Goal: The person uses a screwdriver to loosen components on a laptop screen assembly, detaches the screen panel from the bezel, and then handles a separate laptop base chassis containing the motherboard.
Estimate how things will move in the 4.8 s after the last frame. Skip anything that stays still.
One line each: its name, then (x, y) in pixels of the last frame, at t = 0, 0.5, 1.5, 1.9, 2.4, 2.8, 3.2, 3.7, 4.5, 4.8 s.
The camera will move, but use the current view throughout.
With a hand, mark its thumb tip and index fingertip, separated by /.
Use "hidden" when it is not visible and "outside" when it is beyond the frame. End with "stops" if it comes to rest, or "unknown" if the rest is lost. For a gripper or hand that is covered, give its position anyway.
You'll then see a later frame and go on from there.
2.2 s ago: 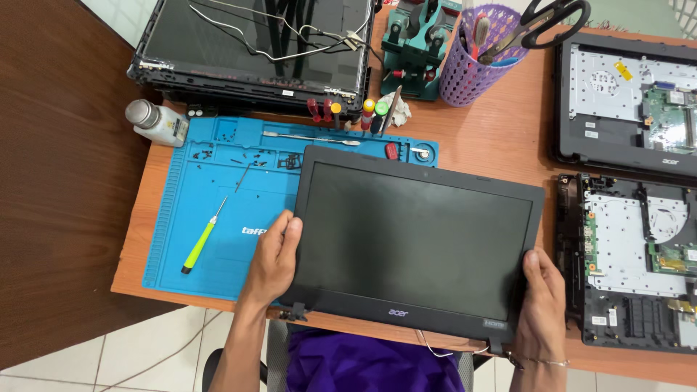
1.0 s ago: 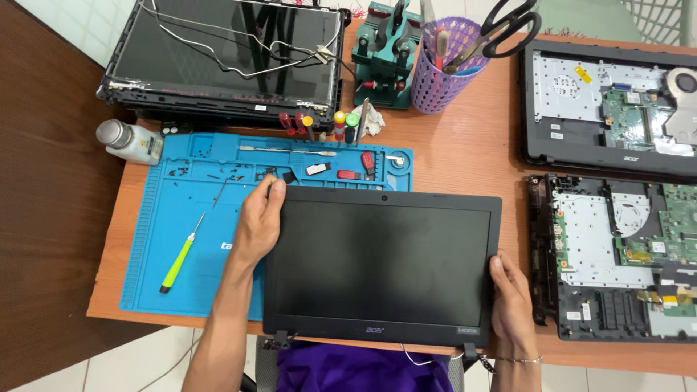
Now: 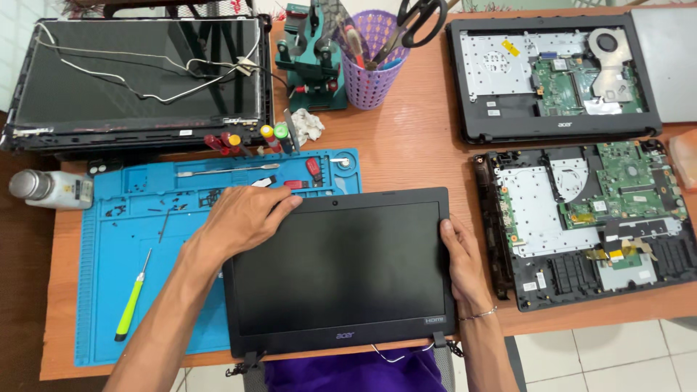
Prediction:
black Acer laptop screen assembly with bezel: (339, 270) (332, 275) (329, 279) (340, 281) (344, 281) (349, 285) (357, 285) (357, 244) (339, 236) (335, 234)
left hand: (299, 202)/(283, 208) (344, 209)/(327, 210) (394, 207)/(377, 208) (321, 206)/(308, 217) (332, 206)/(318, 219) (327, 210)/(313, 219) (228, 244)/(234, 255) (234, 226)/(241, 230) (245, 228)/(242, 228) (245, 232)/(239, 227)
right hand: (444, 222)/(425, 217) (443, 223)/(424, 218) (448, 228)/(431, 224) (446, 229)/(429, 224) (446, 231)/(429, 227) (447, 236)/(431, 236) (454, 242)/(435, 240) (454, 204)/(437, 204) (437, 191)/(446, 172) (443, 209)/(448, 183)

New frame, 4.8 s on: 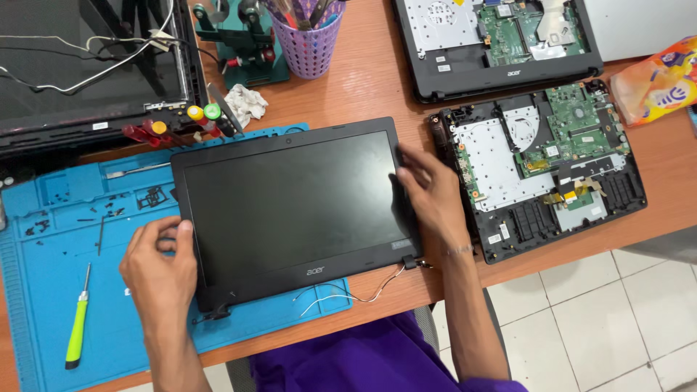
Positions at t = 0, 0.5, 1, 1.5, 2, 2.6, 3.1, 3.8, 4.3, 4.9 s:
black Acer laptop screen assembly with bezel: (297, 213) (303, 202) (311, 198) (309, 200) (305, 204) (295, 203) (289, 193) stops
laptop base chassis with green motherboard and silver keyboard plate: (541, 169) (541, 169) (541, 169) (541, 169) (541, 169) (541, 169) (541, 169) (525, 163) (535, 171) (453, 204)
left hand: (185, 222)/(178, 218) (205, 306)/(210, 294) (194, 316)/(195, 307) (199, 314)/(200, 311) (199, 315)/(197, 311) (220, 274)/(221, 285) (413, 224)/(412, 217) (465, 189)/(450, 177) (459, 182)/(447, 173) (333, 196)/(328, 184)
right hand: (398, 170)/(400, 143) (414, 256)/(405, 252) (421, 268)/(417, 258) (421, 267)/(413, 261) (420, 268)/(416, 260) (439, 266)/(439, 260) (559, 248)/(553, 246) (626, 156)/(628, 151) (642, 166)/(641, 160) (578, 217)/(572, 212)

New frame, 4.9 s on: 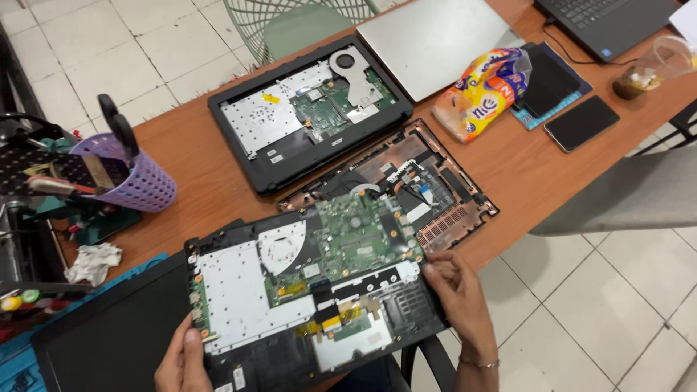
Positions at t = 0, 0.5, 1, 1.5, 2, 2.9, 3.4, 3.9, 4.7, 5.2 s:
laptop base chassis with green motherboard and silver keyboard plate: (313, 292) (256, 337) (221, 354) (221, 382) outside outside outside (95, 385) outside (118, 349)
left hand: (194, 329)/(195, 314) (124, 389)/(129, 374) outside outside outside outside outside outside outside outside
right hand: (426, 266)/(425, 258) (364, 299)/(359, 302) (334, 314)/(324, 303) (336, 322)/(327, 309) (325, 360)/(321, 356) (300, 375)/(304, 312) outside/(267, 304) outside/(259, 351) (202, 364)/(203, 304) (222, 326)/(223, 288)

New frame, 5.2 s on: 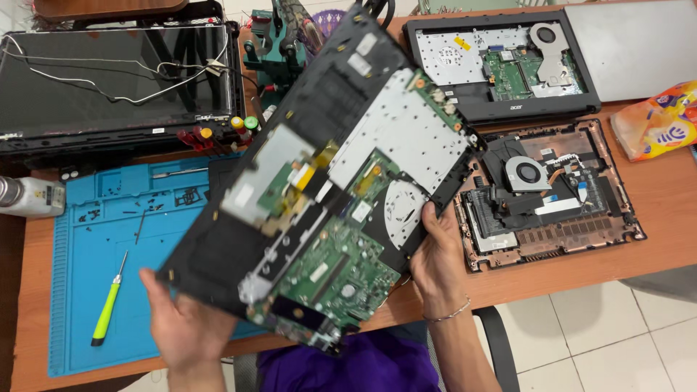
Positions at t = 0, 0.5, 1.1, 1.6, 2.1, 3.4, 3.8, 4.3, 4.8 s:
laptop base chassis with green motherboard and silver keyboard plate: (327, 191) (313, 154) (310, 181) (301, 202) (305, 210) (319, 222) stops
left hand: (150, 269)/(221, 238) (194, 237)/(185, 208) (185, 218)/(182, 197) (182, 227)/(180, 208) (191, 231)/(191, 210) (213, 231)/(207, 221) (210, 232)/(209, 223) (213, 247)/(210, 230) (224, 299)/(215, 276)
right hand: (429, 205)/(427, 179) (454, 207)/(457, 203) (437, 223)/(438, 211) (431, 243)/(428, 236) (430, 249)/(426, 243) (429, 251)/(432, 238) (428, 249)/(432, 235) (433, 252)/(432, 239) (439, 278)/(434, 246)

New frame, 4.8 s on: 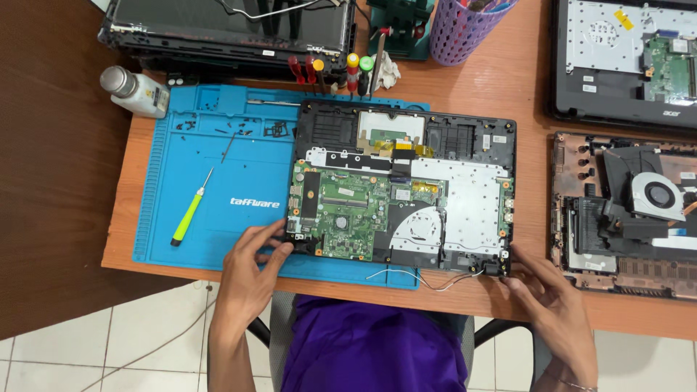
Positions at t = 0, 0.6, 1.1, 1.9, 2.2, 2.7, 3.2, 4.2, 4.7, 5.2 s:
laptop base chassis with green motherboard and silver keyboard plate: (401, 187) (398, 190) (396, 191) (390, 191) (389, 191) (386, 189) stops
left hand: (290, 243)/(283, 218) (286, 248)/(277, 231) (285, 248)/(280, 246) (285, 254)/(280, 252) (285, 255)/(280, 255) (280, 256)/(276, 257) (279, 255)/(274, 255) (276, 255)/(267, 246) (278, 254)/(267, 232) (274, 257)/(264, 238)
right hand: (511, 283)/(513, 247) (513, 281)/(515, 267) (511, 276)/(505, 276) (512, 268)/(510, 276) (509, 258)/(511, 265) (510, 253)/(514, 238) (510, 247)/(513, 242) (501, 245)/(509, 246) (521, 248)/(512, 247) (513, 255)/(508, 242)

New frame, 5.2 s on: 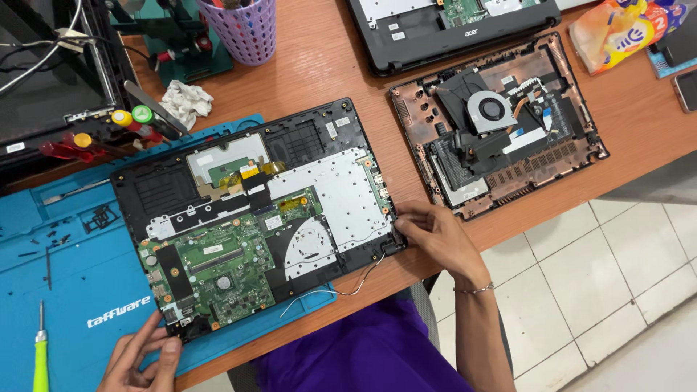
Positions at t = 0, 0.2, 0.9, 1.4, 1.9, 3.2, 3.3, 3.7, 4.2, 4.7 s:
laptop base chassis with green motherboard and silver keyboard plate: (256, 215) (254, 216) (255, 218) (266, 211) (269, 209) stops
left hand: (173, 334)/(154, 318) (171, 334)/(153, 318) (171, 342)/(152, 318) (161, 326)/(142, 306) (161, 325)/(143, 306) (150, 312)/(145, 315) (150, 311)/(145, 314) (159, 314)/(152, 309) (167, 316)/(160, 313) (157, 315)/(156, 309)

